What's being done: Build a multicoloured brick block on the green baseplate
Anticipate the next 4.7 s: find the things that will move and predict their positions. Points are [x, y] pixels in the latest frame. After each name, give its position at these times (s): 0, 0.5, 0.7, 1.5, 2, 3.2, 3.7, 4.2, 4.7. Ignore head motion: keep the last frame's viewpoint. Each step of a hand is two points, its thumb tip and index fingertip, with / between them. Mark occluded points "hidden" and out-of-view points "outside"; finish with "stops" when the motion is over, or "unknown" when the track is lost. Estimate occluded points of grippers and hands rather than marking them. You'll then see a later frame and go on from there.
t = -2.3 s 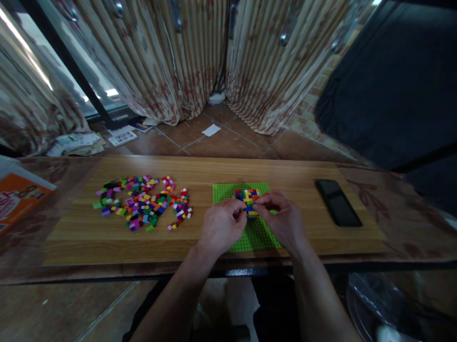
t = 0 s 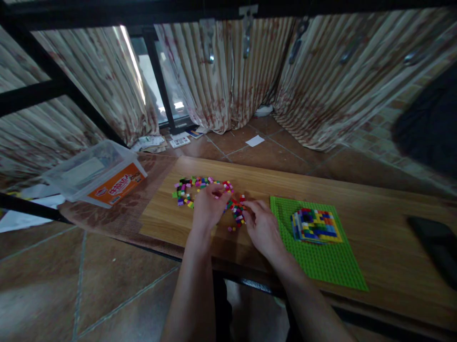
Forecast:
small red brick: hidden hidden [263, 197] [288, 202] [308, 200] hidden [324, 218] [344, 211] [329, 215]
left hand: [230, 192]/[227, 190] [241, 200]/[242, 200] [257, 202]/[260, 199] [286, 208]/[283, 200] [274, 199]/[273, 192] [329, 214]/[318, 223] [330, 218]/[317, 225] [299, 207]/[302, 214] [301, 213]/[304, 221]
right hand: [246, 212]/[240, 204] [255, 209]/[249, 204] [270, 200]/[263, 198] [289, 205]/[286, 201] [308, 203]/[305, 193] [311, 219]/[311, 212] [321, 225]/[317, 213] [343, 216]/[342, 212] [327, 219]/[326, 217]

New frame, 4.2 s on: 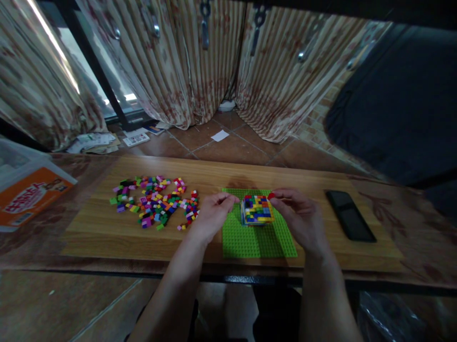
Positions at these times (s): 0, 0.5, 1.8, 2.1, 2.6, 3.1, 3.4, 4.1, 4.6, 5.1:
small red brick: [271, 196] [262, 201] [255, 209] [256, 210] hidden hidden hidden [255, 211] stops
left hand: [238, 197]/[242, 204] [241, 203]/[245, 209] [252, 211]/[254, 222] [252, 211]/[254, 222] [252, 211]/[255, 222] [252, 211]/[253, 224] [253, 211]/[255, 223] [238, 196]/[238, 210] [236, 194]/[240, 200] [227, 191]/[240, 189]
right hand: [272, 200]/[272, 197] [262, 204]/[262, 202] [260, 210]/[253, 210] [258, 208]/[255, 210] [258, 206]/[255, 211] [257, 204]/[255, 210] [256, 205]/[257, 210] [259, 208]/[266, 187] [253, 208]/[257, 192] [256, 199]/[253, 190]

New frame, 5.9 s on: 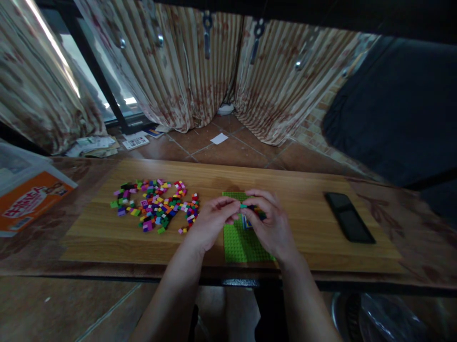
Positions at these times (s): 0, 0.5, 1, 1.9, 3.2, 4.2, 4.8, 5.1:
small green brick: [243, 206] [249, 209] [269, 197] [268, 203] [256, 211] hidden hidden hidden
left hand: [243, 203]/[242, 207] [243, 207]/[239, 212] [231, 206]/[236, 204] [247, 207]/[247, 214] [246, 206]/[249, 213] [250, 211]/[250, 223] [251, 213]/[251, 226] [238, 196]/[244, 203]
right hand: [244, 209]/[241, 207] [248, 212]/[246, 210] [269, 201]/[266, 194] [272, 202]/[265, 193] [260, 212]/[257, 212] [255, 208]/[259, 195] [255, 207]/[257, 197] [264, 200]/[266, 193]

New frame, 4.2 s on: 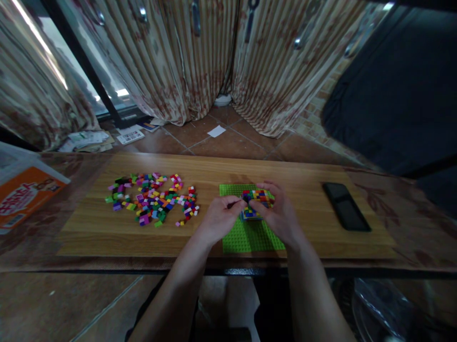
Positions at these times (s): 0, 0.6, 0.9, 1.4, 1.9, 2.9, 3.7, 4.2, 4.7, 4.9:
small dark green brick: hidden hidden hidden [233, 198] [239, 198] [249, 200] [246, 202] hidden hidden hidden
left hand: [247, 203]/[247, 214] [248, 204]/[247, 217] [234, 188]/[240, 195] [215, 176]/[243, 183] [235, 186]/[236, 197] [238, 200]/[240, 209] [243, 204]/[245, 211] [243, 203]/[245, 212] [235, 186]/[240, 197] [210, 173]/[233, 179]
right hand: [252, 200]/[256, 186] [252, 199]/[254, 189] [261, 191]/[263, 184] [239, 201]/[232, 196] [244, 198]/[237, 195] [253, 201]/[251, 200] [249, 203]/[248, 201] [248, 200]/[250, 193] [252, 196]/[252, 191] [262, 190]/[260, 188]

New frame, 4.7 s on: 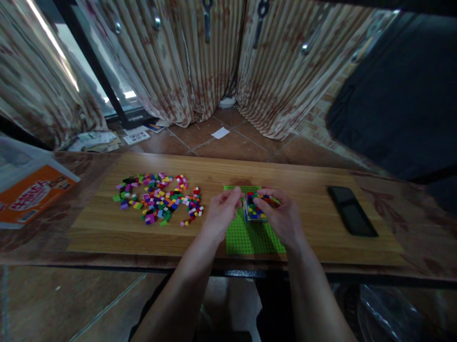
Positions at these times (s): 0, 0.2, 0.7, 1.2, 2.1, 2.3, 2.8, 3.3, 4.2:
small orange brick: hidden [230, 202] [237, 201] [244, 198] [250, 197] [251, 197] [254, 208] hidden hidden
left hand: [240, 188]/[244, 198] [216, 174]/[239, 180] [217, 173]/[243, 177] [245, 193]/[240, 207] [251, 198]/[247, 204] [252, 199]/[250, 205] [250, 208]/[249, 212] stops
right hand: [256, 198]/[257, 193] [267, 192]/[265, 190] [240, 201]/[235, 201] [247, 200]/[242, 202] [249, 203]/[246, 196] [255, 202]/[252, 198] [257, 210]/[255, 208] [257, 208]/[256, 205] [256, 205]/[259, 197]

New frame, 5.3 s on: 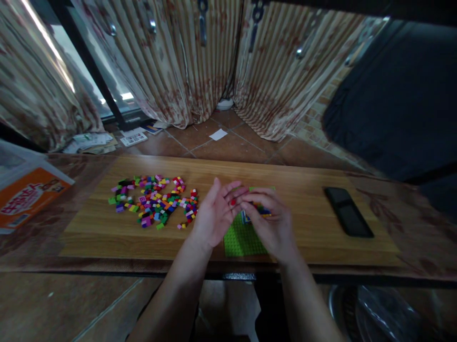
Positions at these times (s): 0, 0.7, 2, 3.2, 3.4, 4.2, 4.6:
small red brick: [233, 201] [256, 204] [251, 207] hidden hidden hidden hidden
left hand: [217, 178]/[242, 185] [237, 201]/[238, 205] [248, 209]/[247, 218] [195, 192]/[190, 190] [195, 194]/[192, 192] [251, 207]/[251, 194] [256, 202]/[252, 206]
right hand: [245, 203]/[240, 202] [259, 207]/[257, 204] [251, 207]/[252, 202] [271, 193]/[272, 193] [271, 193]/[272, 194] [253, 203]/[251, 198] [254, 202]/[255, 199]

